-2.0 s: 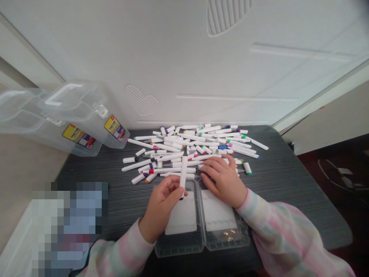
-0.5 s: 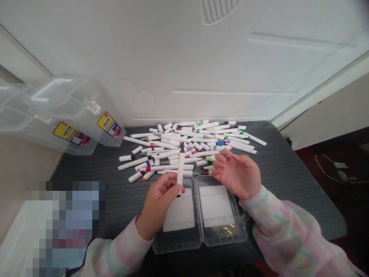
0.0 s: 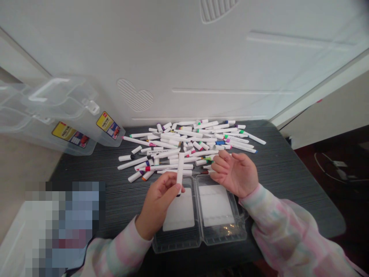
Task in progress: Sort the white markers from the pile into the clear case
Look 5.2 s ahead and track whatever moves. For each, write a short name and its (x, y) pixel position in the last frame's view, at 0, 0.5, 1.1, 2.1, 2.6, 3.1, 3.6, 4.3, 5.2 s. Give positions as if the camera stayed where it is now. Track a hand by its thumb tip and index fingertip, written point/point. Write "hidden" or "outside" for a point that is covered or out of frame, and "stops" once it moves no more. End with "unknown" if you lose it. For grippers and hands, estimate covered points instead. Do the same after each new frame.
white marker with black tip: (180, 170) (180, 170) (180, 171) (180, 171) (180, 171) (180, 171) (173, 175) (163, 190) (161, 189)
left hand: (180, 184)/(183, 181) (181, 184)/(182, 181) (181, 183)/(182, 180) (181, 184)/(182, 180) (181, 184)/(183, 181) (181, 184)/(183, 181) (177, 185)/(180, 174) (165, 179)/(182, 165) (164, 186)/(160, 188)
right hand: (229, 153)/(231, 162) (231, 156)/(232, 164) (248, 182)/(239, 174) (240, 185)/(236, 177) (236, 186)/(234, 176) (234, 186)/(234, 178) (230, 182)/(231, 175) (228, 177)/(228, 175) (226, 176)/(227, 175)

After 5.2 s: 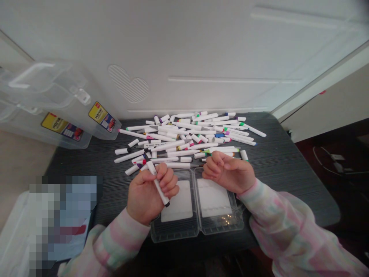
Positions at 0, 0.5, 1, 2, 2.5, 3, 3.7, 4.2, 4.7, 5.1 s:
right hand: (225, 168)/(225, 167) (224, 168)/(225, 167) (224, 166)/(224, 166) (219, 167)/(220, 166) (211, 161)/(205, 158) (216, 155)/(212, 150) (220, 151)/(217, 148) (215, 155)/(211, 153) (210, 158)/(208, 157) (212, 156)/(208, 155)

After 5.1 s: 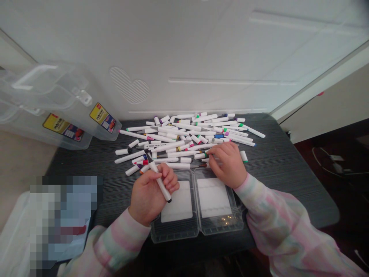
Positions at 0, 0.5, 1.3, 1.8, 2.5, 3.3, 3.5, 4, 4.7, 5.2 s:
right hand: (212, 157)/(208, 155) (213, 151)/(213, 138) (221, 145)/(223, 133) (214, 149)/(214, 141) (217, 148)/(220, 132) (222, 143)/(220, 133) (248, 120)/(246, 108) (264, 101)/(256, 98) (220, 129)/(219, 127) (218, 126)/(218, 126)

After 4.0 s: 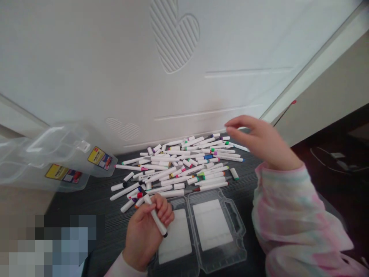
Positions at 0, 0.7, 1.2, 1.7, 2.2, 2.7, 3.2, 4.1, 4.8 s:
white marker with black tip: (154, 214) (155, 212) (155, 212) (155, 213) (154, 213) (155, 213) (162, 209) (165, 211) (164, 212)
white marker cap with red end: hidden hidden hidden (207, 142) (206, 144) (205, 145) (203, 152) hidden hidden
left hand: (160, 203)/(156, 210) (159, 203)/(156, 210) (159, 204)/(157, 209) (159, 204)/(156, 209) (159, 204)/(157, 210) (159, 204)/(158, 209) (161, 204)/(167, 194) (168, 208)/(172, 196) (168, 207)/(171, 197)
right hand: (231, 130)/(226, 127) (208, 152)/(208, 149) (204, 150)/(205, 150) (207, 139)/(201, 137) (205, 141)/(202, 140) (204, 141)/(200, 141) (205, 156)/(200, 152) (194, 163)/(197, 162) (193, 162)/(198, 164)

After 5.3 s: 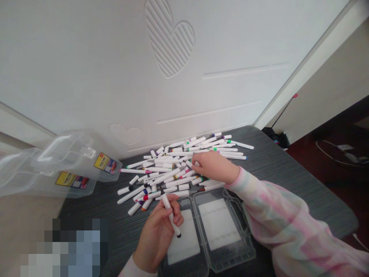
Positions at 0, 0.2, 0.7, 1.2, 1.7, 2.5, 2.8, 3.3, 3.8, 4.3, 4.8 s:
right hand: (193, 166)/(195, 166) (190, 168)/(192, 170) (182, 176)/(178, 170) (183, 176)/(182, 174) (180, 177)/(178, 173) (177, 179)/(175, 172) stops

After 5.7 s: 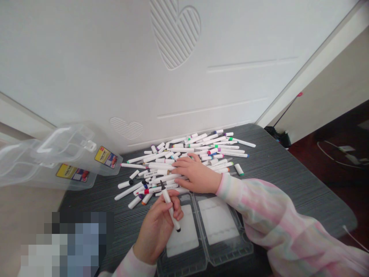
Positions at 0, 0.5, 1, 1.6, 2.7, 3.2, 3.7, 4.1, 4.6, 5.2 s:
white marker with black tip: (170, 208) (170, 208) (170, 208) (170, 208) (169, 207) (169, 207) (167, 206) (164, 204) (159, 196) (158, 196)
left hand: (173, 202)/(179, 194) (173, 202)/(178, 194) (173, 202)/(178, 194) (171, 197)/(178, 193) (168, 196)/(176, 191) (167, 195)/(175, 191) (165, 194)/(173, 191) (165, 197)/(168, 192) (155, 196)/(154, 192) (158, 196)/(158, 189)
right hand: (177, 182)/(172, 175) (177, 182)/(173, 175) (177, 180)/(173, 173) (178, 175)/(175, 171) (178, 175)/(175, 171) (179, 175)/(175, 171) (179, 176)/(175, 172) (179, 175)/(175, 172) (177, 179)/(177, 182) (179, 195)/(179, 196)

